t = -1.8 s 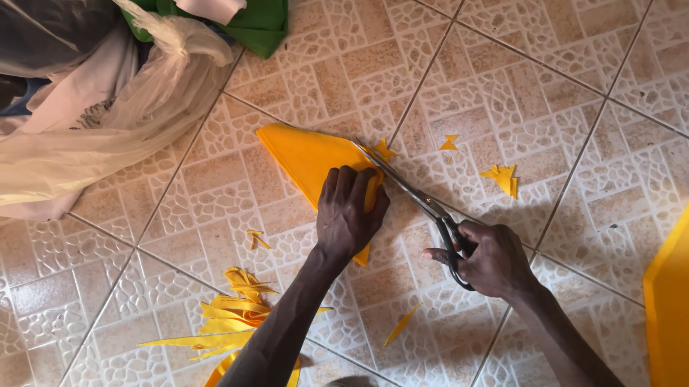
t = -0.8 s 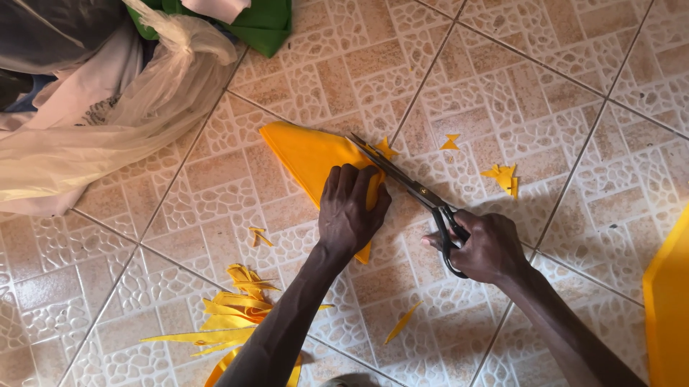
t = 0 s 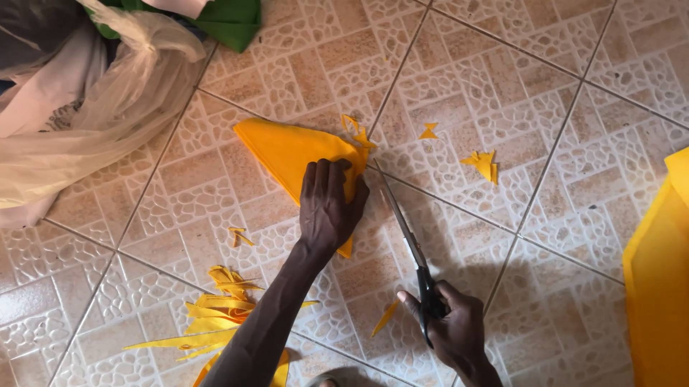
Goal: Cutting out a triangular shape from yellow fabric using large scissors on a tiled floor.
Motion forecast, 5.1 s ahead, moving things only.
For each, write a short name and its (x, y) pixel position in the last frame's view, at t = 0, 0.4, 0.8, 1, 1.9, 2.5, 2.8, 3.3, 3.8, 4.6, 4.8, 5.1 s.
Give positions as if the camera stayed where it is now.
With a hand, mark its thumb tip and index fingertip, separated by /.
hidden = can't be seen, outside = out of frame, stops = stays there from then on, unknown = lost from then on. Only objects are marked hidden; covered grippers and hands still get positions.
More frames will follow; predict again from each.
large black-handled scissors: (415, 248) (413, 254) (399, 253) (388, 245) (402, 237) (402, 220) (402, 216) (395, 217) (425, 194) (434, 180) (425, 213) (405, 259)
right hand: (400, 297)/(423, 308) (398, 306)/(421, 316) (382, 299)/(401, 302) (371, 292)/(389, 298) (395, 277)/(410, 286) (393, 264)/(412, 268) (392, 258)/(418, 263) (386, 261)/(414, 269) (443, 240)/(464, 240) (419, 225)/(435, 239) (413, 259)/(425, 269) (390, 303)/(405, 315)

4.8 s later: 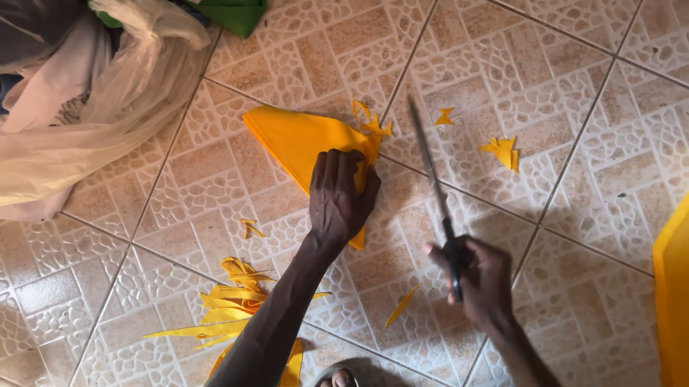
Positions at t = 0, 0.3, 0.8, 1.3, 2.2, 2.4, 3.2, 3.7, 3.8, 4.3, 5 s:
large black-handled scissors: (441, 204) (420, 251) (424, 252) (424, 253) (413, 248) (406, 235) (416, 212) (426, 196) (429, 195) (440, 190) (410, 258)
right hand: (429, 252)/(440, 262) (404, 297)/(419, 309) (411, 300)/(433, 314) (410, 300)/(435, 316) (399, 297)/(419, 304) (390, 285)/(420, 296) (409, 260)/(427, 261) (429, 242)/(460, 247) (432, 241)/(460, 245) (432, 236)/(454, 250) (394, 305)/(411, 317)

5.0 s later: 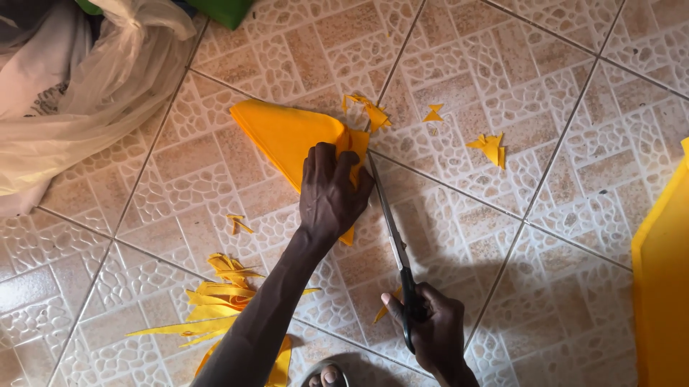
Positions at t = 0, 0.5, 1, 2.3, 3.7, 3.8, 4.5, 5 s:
large black-handled scissors: (399, 253) (404, 251) (402, 251) (400, 207) (403, 194) (407, 192) (417, 177) (416, 172)
right hand: (383, 299)/(400, 312) (388, 298)/(400, 304) (387, 299)/(408, 313) (392, 252)/(422, 257) (393, 240)/(420, 233) (401, 235)/(429, 234) (416, 221)/(449, 218) (417, 218)/(452, 210)

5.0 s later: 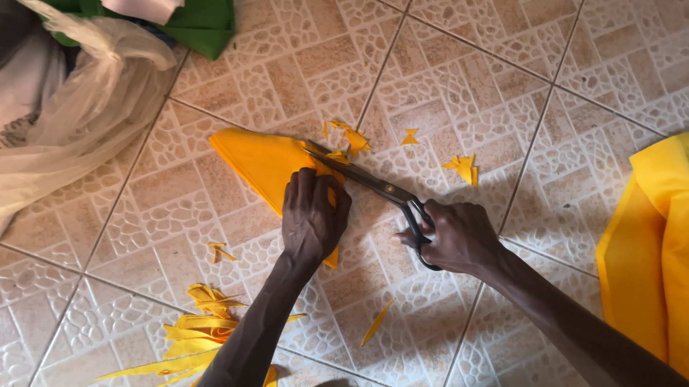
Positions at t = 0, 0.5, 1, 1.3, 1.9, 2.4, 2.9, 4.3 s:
large black-handled scissors: (393, 193) (389, 192) (393, 221) (389, 235) (379, 219) (381, 220) (389, 257) (400, 261)
rounded triangular yellow fabric: (276, 166) (275, 166) (276, 169) (275, 169) (273, 178) (302, 192) (298, 193) (288, 206)
small yellow fabric scraps: (353, 140) (353, 140) (353, 140) (344, 139) (420, 89) stops
left hand: (335, 186)/(333, 189) (335, 185)/(332, 190) (357, 195)/(321, 161) (338, 192)/(330, 177) (335, 194)/(324, 182) (289, 197)/(291, 184) (271, 180)/(260, 151) (234, 241)/(229, 226)
right hand: (397, 238)/(429, 229) (394, 233)/(423, 229) (384, 270)/(405, 282) (376, 273)/(393, 291) (372, 266)/(387, 286) (370, 258)/(386, 276) (379, 305)/(389, 318) (400, 314)/(397, 312)

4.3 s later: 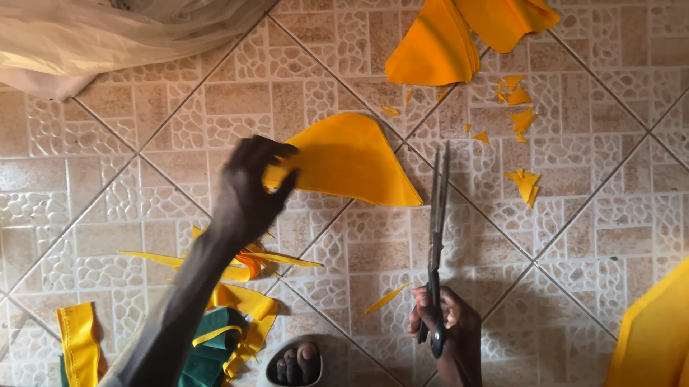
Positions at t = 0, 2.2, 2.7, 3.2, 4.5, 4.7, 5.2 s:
large black-handled scissors: (435, 249) (388, 283) (392, 281) (393, 273) (365, 263) (369, 255) (367, 271)
bunch of cut yellow fabric panels: (458, 38) (446, 2) outside hidden hidden hidden hidden
left hand: (295, 169)/(295, 153) (428, 48)/(437, 28) (188, 174)/(161, 155) (379, 171)/(369, 136) (368, 173)/(375, 169) (372, 177)/(372, 152) (371, 192)/(369, 181)
right hand: (419, 297)/(414, 295) (362, 331)/(384, 348) (365, 333)/(385, 349) (366, 328)/(384, 340) (331, 305)/(343, 319) (334, 297)/(348, 316) (334, 316)/(348, 331)

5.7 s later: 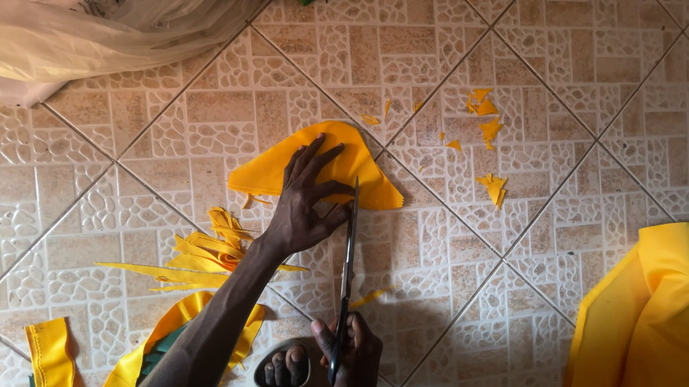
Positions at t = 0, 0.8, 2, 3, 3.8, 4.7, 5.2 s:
large black-handled scissors: (347, 277) (349, 271) (378, 289) (365, 298) (347, 274) (348, 256) (346, 254)
rounded triangular yellow fabric: (323, 169) (324, 168) (317, 162) (310, 160) (309, 155) (319, 160) (322, 160)
left hand: (352, 208)/(354, 193) (347, 192)/(345, 168) (379, 187)/(376, 185) (376, 182)/(376, 176) (383, 189)/(389, 175) (341, 207)/(346, 191) (339, 199)/(344, 190)
right hand: (315, 322)/(331, 335) (316, 311)/(335, 331) (342, 323)/(347, 344) (327, 339)/(344, 353) (313, 311)/(330, 324) (312, 294)/(330, 313) (310, 291)/(328, 309)

